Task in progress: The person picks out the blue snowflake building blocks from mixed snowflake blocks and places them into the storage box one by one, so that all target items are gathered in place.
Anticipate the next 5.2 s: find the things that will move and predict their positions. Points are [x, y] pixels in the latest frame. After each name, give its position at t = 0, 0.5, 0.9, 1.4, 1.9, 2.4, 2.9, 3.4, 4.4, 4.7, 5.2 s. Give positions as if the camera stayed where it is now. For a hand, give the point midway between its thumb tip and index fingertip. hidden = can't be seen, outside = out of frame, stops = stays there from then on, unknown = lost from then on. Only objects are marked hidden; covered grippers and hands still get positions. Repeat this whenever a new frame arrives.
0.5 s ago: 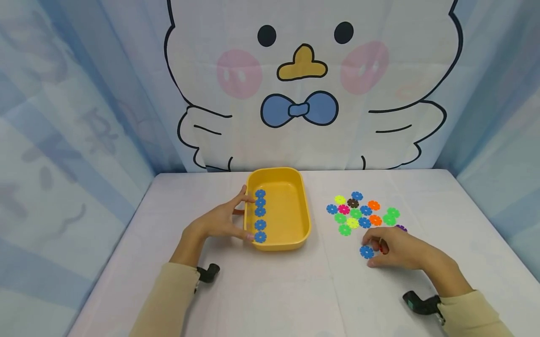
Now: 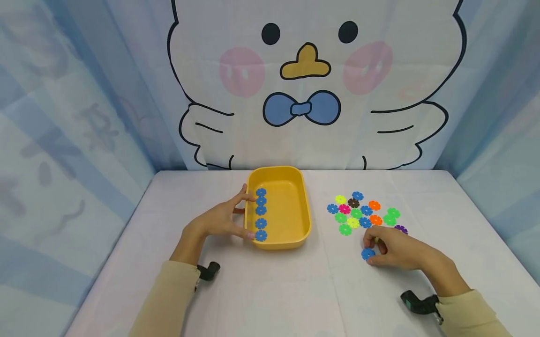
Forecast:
blue snowflake block: [368, 254] [368, 251] [368, 250] [358, 241] [346, 225] [330, 214] [316, 201] [303, 186] [282, 180] [275, 178] [270, 184]
right hand: [366, 254] [359, 254] [362, 254] [354, 244] [342, 229] [327, 217] [315, 205] [301, 190] [280, 182] [273, 180] [270, 186]

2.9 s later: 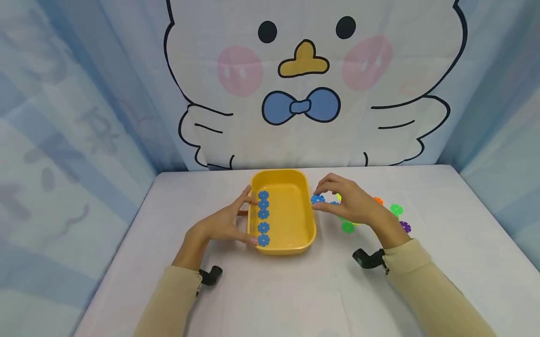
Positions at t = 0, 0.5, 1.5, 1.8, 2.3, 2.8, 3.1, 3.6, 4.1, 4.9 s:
blue snowflake block: [317, 199] [303, 184] [283, 179] [275, 177] [271, 183] [270, 189] [273, 191] [275, 193] stops
right hand: [316, 204] [302, 189] [280, 181] [273, 180] [270, 186] [270, 190] [271, 193] [274, 196] [274, 195] [305, 193]

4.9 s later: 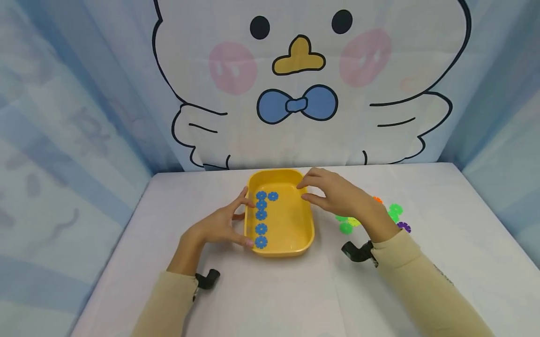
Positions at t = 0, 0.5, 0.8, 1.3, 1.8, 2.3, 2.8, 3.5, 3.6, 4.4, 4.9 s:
blue snowflake block: [365, 220] [365, 220] [365, 220] [365, 220] [365, 220] [365, 220] [366, 220] [369, 221] [369, 221] [356, 216] [335, 206]
right hand: [301, 194] [332, 192] [340, 197] [352, 208] [364, 220] [366, 222] [365, 221] [364, 225] [364, 224] [351, 218] [333, 209]

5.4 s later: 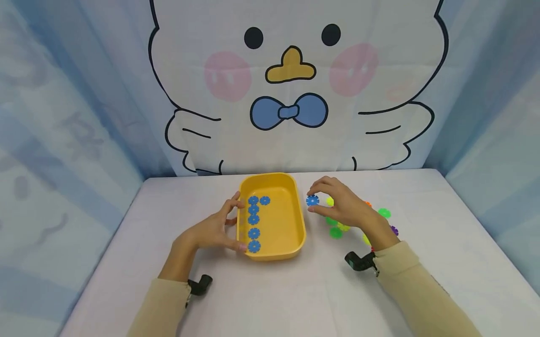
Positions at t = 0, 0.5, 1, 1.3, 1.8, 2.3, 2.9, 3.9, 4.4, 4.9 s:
blue snowflake block: [312, 200] [295, 196] [283, 186] [274, 186] [265, 186] [260, 194] [261, 204] [264, 208] stops
right hand: [310, 204] [292, 199] [281, 189] [272, 189] [262, 188] [258, 197] [259, 207] [262, 210] [262, 205] [273, 205]

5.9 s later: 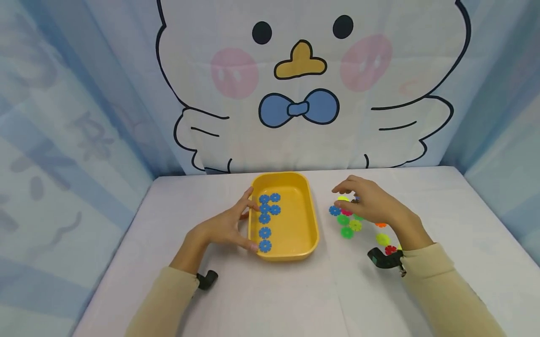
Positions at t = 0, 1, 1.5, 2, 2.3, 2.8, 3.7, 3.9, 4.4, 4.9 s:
blue snowflake block: [369, 210] [369, 210] [369, 210] [368, 209] [369, 208] [368, 207] [362, 201] [355, 201] [336, 197] [323, 187]
right hand: [336, 200] [362, 203] [367, 209] [369, 209] [369, 209] [365, 208] [360, 204] [355, 202] [336, 200] [321, 191]

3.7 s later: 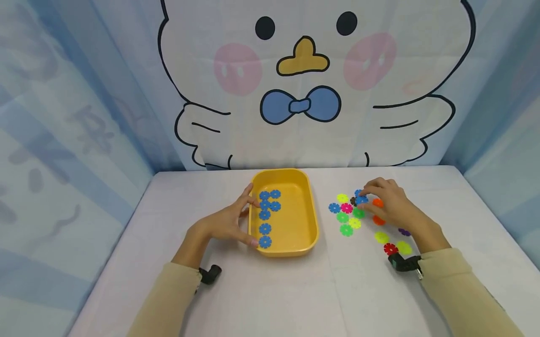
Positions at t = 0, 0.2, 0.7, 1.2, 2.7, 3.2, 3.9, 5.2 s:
blue snowflake block: [362, 199] [356, 199] [336, 195] [324, 185] [280, 191] [273, 195] [271, 187] [279, 209]
right hand: [360, 202] [355, 201] [336, 197] [322, 188] [279, 195] [272, 200] [269, 192] [278, 211]

